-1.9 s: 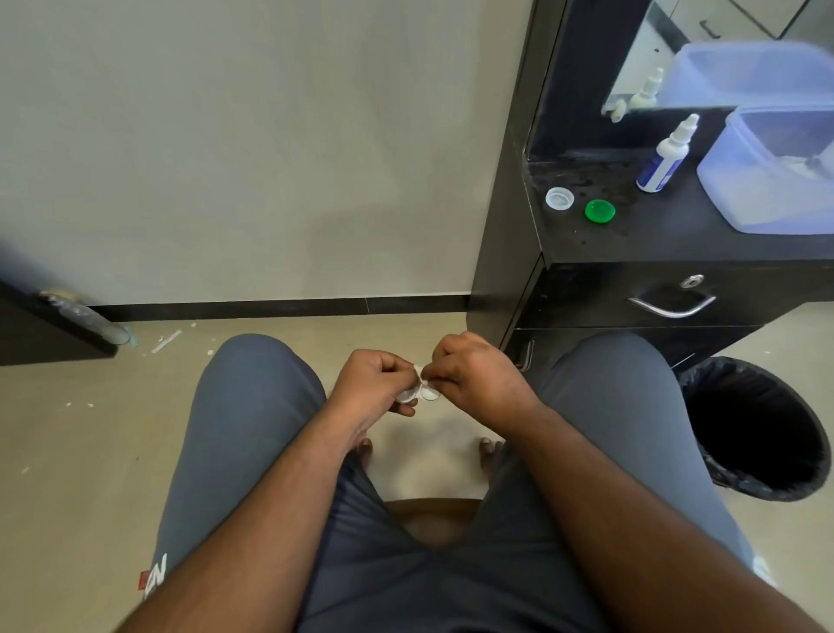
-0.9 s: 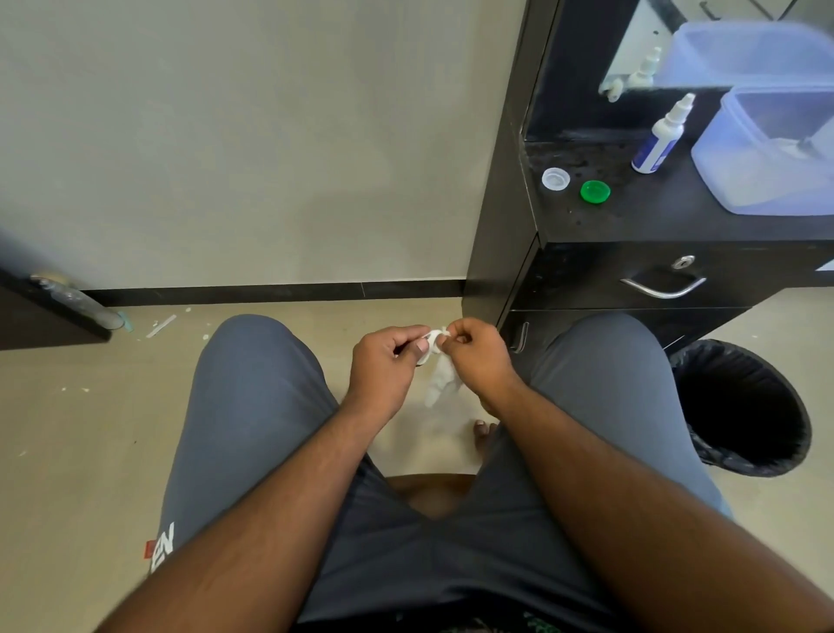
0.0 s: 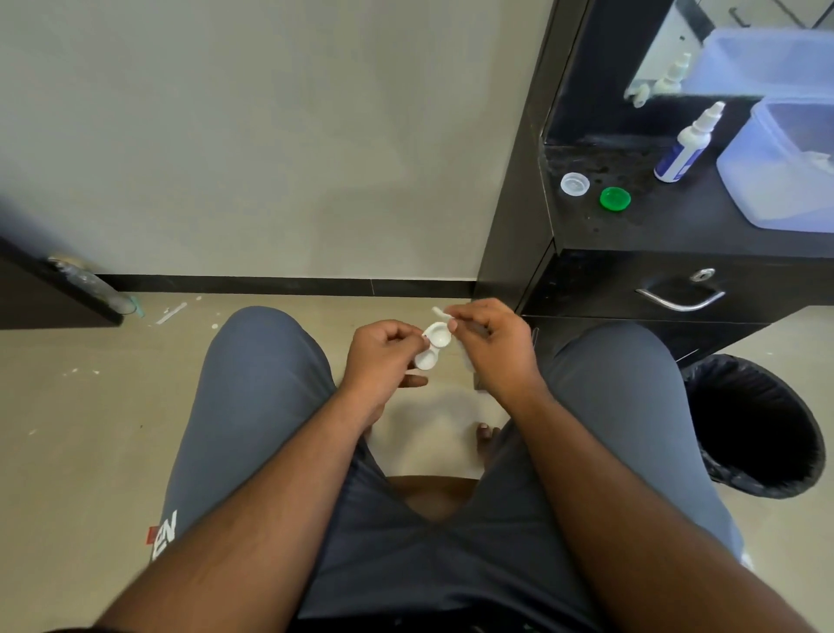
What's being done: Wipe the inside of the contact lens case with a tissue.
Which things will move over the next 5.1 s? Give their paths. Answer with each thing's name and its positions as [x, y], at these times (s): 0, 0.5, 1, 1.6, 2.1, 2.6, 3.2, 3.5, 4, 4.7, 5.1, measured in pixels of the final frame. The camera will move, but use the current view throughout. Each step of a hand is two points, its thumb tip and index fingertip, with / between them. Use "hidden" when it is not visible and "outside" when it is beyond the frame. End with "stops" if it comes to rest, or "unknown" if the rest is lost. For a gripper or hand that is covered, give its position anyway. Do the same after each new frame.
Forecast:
white contact lens case: [433, 346] [427, 374] [424, 360] [447, 333] [419, 344] [429, 347] [445, 333] [457, 339] [432, 333] [434, 343] [437, 325]
white tissue: [450, 324] [445, 359] [449, 389] [448, 371] [445, 325] [438, 335] [457, 370] [457, 373] [449, 340] [447, 370] [446, 356]
left hand: [425, 340]/[428, 339] [425, 358]/[430, 365] [416, 349]/[424, 354] [440, 335]/[436, 333] [413, 338]/[413, 337] [423, 338]/[428, 341] [443, 344]/[450, 335] [459, 353]/[460, 339] [426, 337]/[427, 332] [428, 345]/[432, 341] [431, 336]/[432, 325]
right hand: [453, 321]/[446, 307] [439, 355]/[429, 349] [431, 343]/[427, 341] [445, 337]/[441, 340] [452, 327]/[448, 314] [440, 341]/[436, 335] [451, 330]/[445, 334] [461, 335]/[459, 332] [452, 326]/[446, 322] [436, 342]/[432, 338] [443, 331]/[439, 327]

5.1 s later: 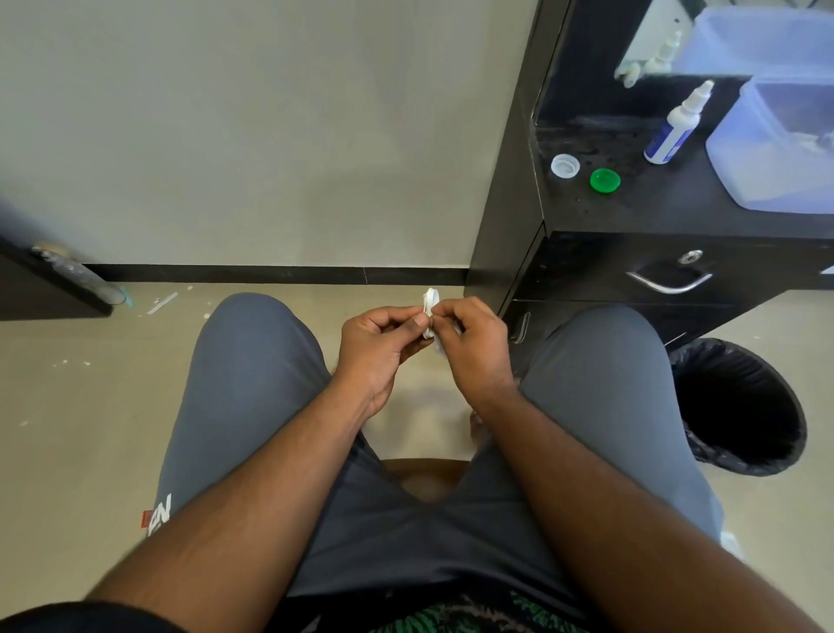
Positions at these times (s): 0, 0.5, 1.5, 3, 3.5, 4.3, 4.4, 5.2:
white contact lens case: [430, 311] [436, 315] [425, 314] [407, 308] [415, 318] [417, 316] [420, 318] [409, 304]
white tissue: [439, 342] [444, 359] [441, 346] [441, 332] [443, 343] [454, 370] [452, 371] [449, 321]
left hand: [424, 322]/[425, 311] [425, 326]/[428, 317] [427, 323]/[428, 324] [406, 302]/[410, 309] [417, 312]/[417, 318] [429, 332]/[424, 332] [430, 333]/[425, 334] [404, 311]/[404, 316]
right hand: [436, 317]/[432, 313] [434, 324]/[432, 325] [439, 317]/[439, 323] [444, 313]/[436, 308] [436, 330]/[428, 323] [429, 331]/[427, 336] [429, 333]/[427, 338] [458, 303]/[451, 301]

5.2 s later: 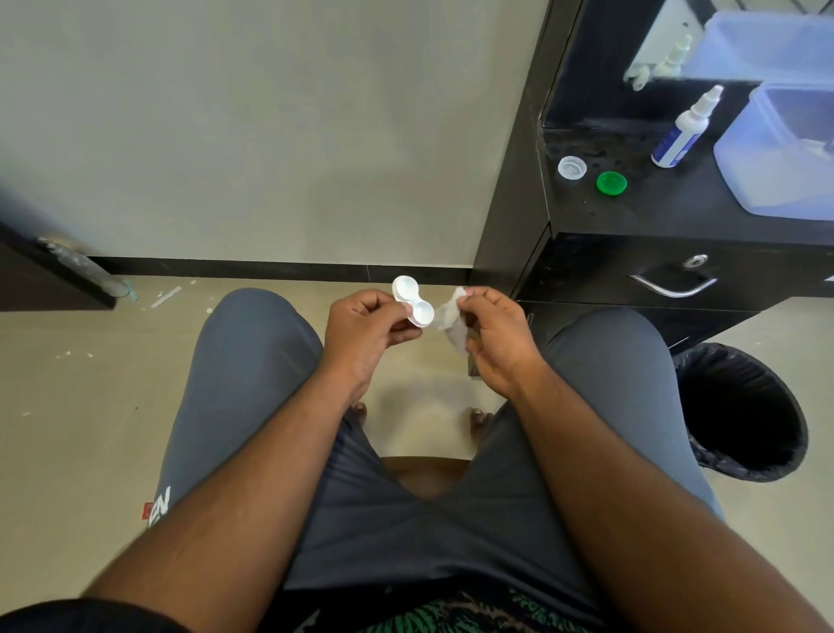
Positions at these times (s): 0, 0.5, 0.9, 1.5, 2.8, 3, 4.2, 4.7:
white contact lens case: [413, 301] [429, 318] [418, 309] [433, 324] [420, 344] [415, 340] [418, 314] [411, 304]
white tissue: [452, 320] [453, 356] [443, 355] [452, 354] [445, 359] [443, 357] [441, 352] [433, 338]
left hand: [408, 309]/[408, 313] [420, 320]/[421, 319] [409, 310]/[411, 311] [425, 328]/[428, 330] [412, 330]/[415, 331] [407, 329]/[411, 327] [413, 317]/[411, 319] [413, 312]/[411, 311]
right hand: [462, 301]/[455, 299] [442, 313]/[438, 313] [435, 322]/[432, 322] [444, 313]/[442, 312] [440, 321]/[425, 312] [441, 318]/[429, 307] [440, 320]/[427, 307] [440, 309]/[435, 293]

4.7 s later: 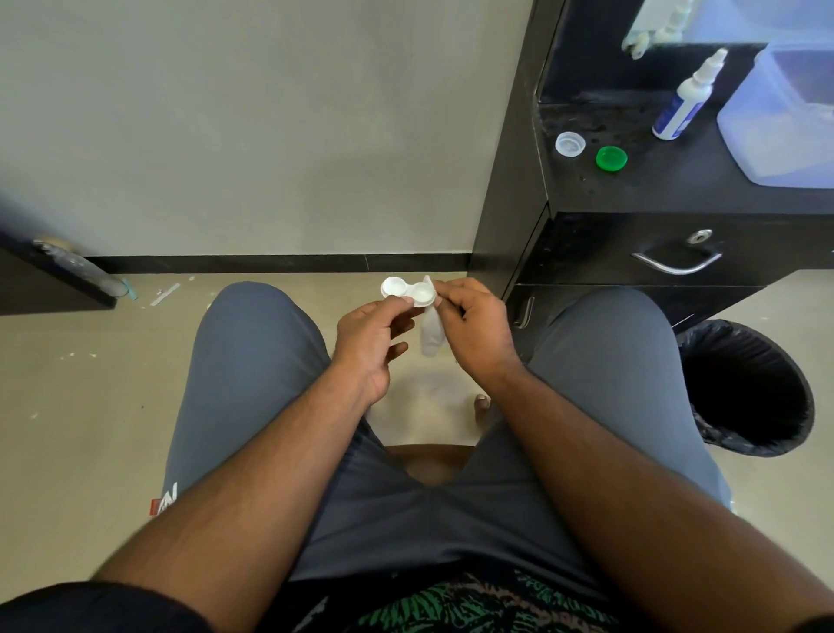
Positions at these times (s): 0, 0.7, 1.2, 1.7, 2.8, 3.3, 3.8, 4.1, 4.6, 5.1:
white contact lens case: [408, 291] [401, 291] [402, 295] [414, 293] [416, 301] [426, 321] [428, 332] [425, 339] [422, 347] [413, 346]
white tissue: [431, 325] [428, 337] [429, 344] [455, 327] [450, 325] [449, 324] [453, 331] [450, 318] [442, 347] [422, 336]
left hand: [410, 300]/[408, 299] [410, 303]/[400, 304] [412, 310]/[407, 304] [418, 310]/[409, 303] [392, 306]/[418, 334] [415, 325]/[422, 327] [417, 335]/[420, 336] [411, 336]/[413, 341] [409, 340]/[413, 348] [404, 333]/[408, 339]
right hand: [437, 295]/[432, 279] [423, 309]/[424, 298] [423, 307]/[422, 305] [451, 294]/[449, 287] [434, 295]/[437, 276] [448, 305]/[432, 288] [445, 310]/[431, 292] [450, 296]/[438, 283] [438, 320]/[424, 312] [422, 324]/[409, 317]

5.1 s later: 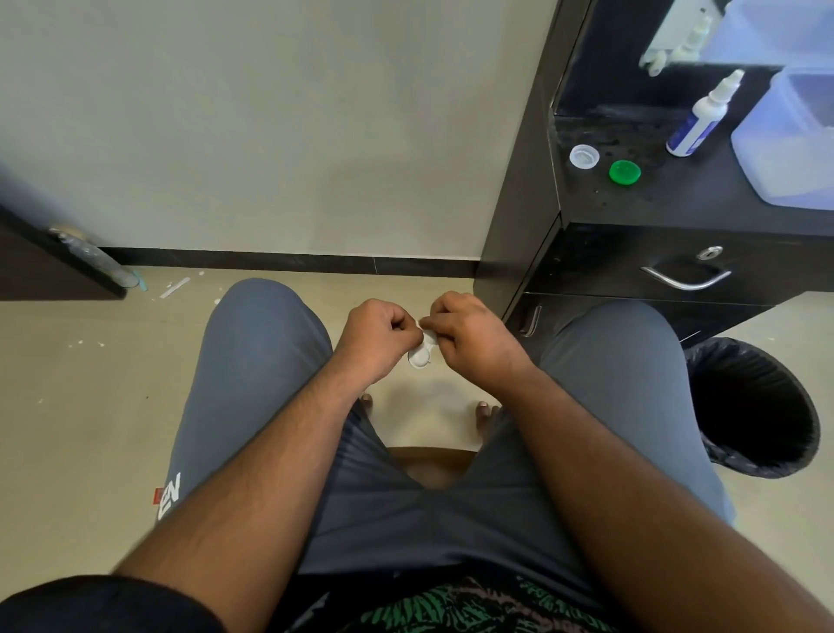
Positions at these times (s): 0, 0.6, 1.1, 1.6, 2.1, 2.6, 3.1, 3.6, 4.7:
white contact lens case: [422, 348] [418, 325] [434, 312] [432, 312] [426, 312] [424, 310] [427, 321] [430, 334] [434, 334]
white tissue: [431, 339] [421, 309] [442, 293] [440, 292] [430, 294] [428, 297] [427, 306] [451, 348] [447, 345]
left hand: [414, 336]/[417, 341] [406, 322]/[414, 326] [418, 313]/[427, 312] [416, 315]/[425, 317] [412, 314]/[418, 319] [410, 314]/[416, 316] [419, 323]/[420, 325] [423, 329]/[426, 332] [417, 330]/[425, 332]
right hand: [433, 327]/[420, 320] [429, 319]/[421, 303] [449, 302]/[444, 281] [450, 305]/[444, 287] [442, 314]/[434, 297] [437, 311]/[429, 293] [439, 309]/[430, 298] [446, 312]/[431, 308] [445, 313]/[430, 308]

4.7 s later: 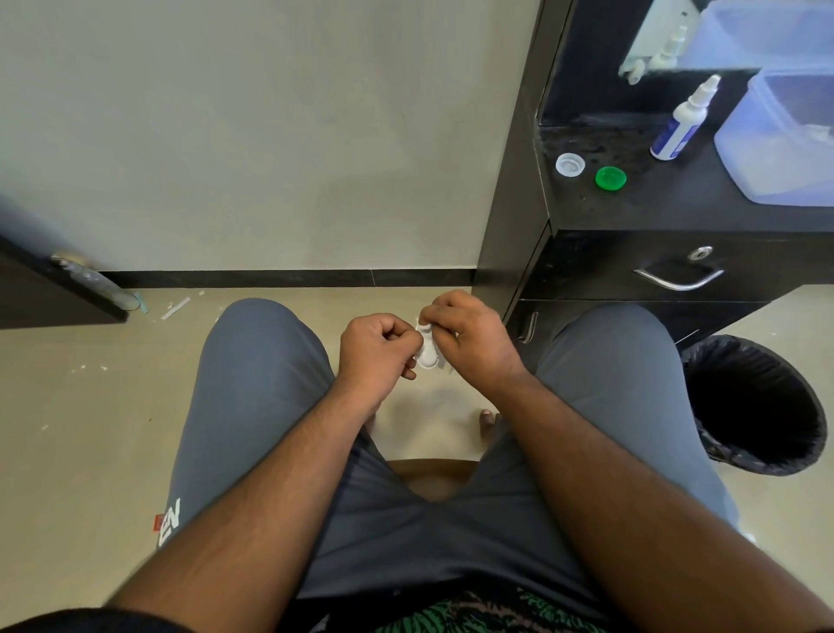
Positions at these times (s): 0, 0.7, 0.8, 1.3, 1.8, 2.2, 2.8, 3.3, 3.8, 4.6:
white contact lens case: [427, 345] [407, 329] [403, 321] [420, 331] [421, 330] [422, 329] [427, 330] [427, 330] [417, 316] [420, 322]
white tissue: [440, 355] [433, 353] [434, 353] [428, 339] [435, 348] [438, 350] [445, 356] [440, 348] [449, 323] [430, 335]
left hand: [410, 342]/[418, 343] [396, 330]/[397, 331] [390, 323]/[391, 326] [410, 333]/[413, 337] [410, 335]/[414, 338] [411, 334]/[413, 339] [421, 329]/[426, 340] [418, 333]/[421, 338] [405, 321]/[410, 326] [407, 327]/[416, 332]
right hand: [437, 323]/[422, 319] [431, 326]/[421, 314] [431, 323]/[421, 312] [426, 325]/[418, 320] [432, 327]/[426, 322] [434, 323]/[429, 320] [427, 326]/[425, 321] [434, 321]/[428, 310] [452, 307]/[445, 294] [437, 327]/[423, 326]

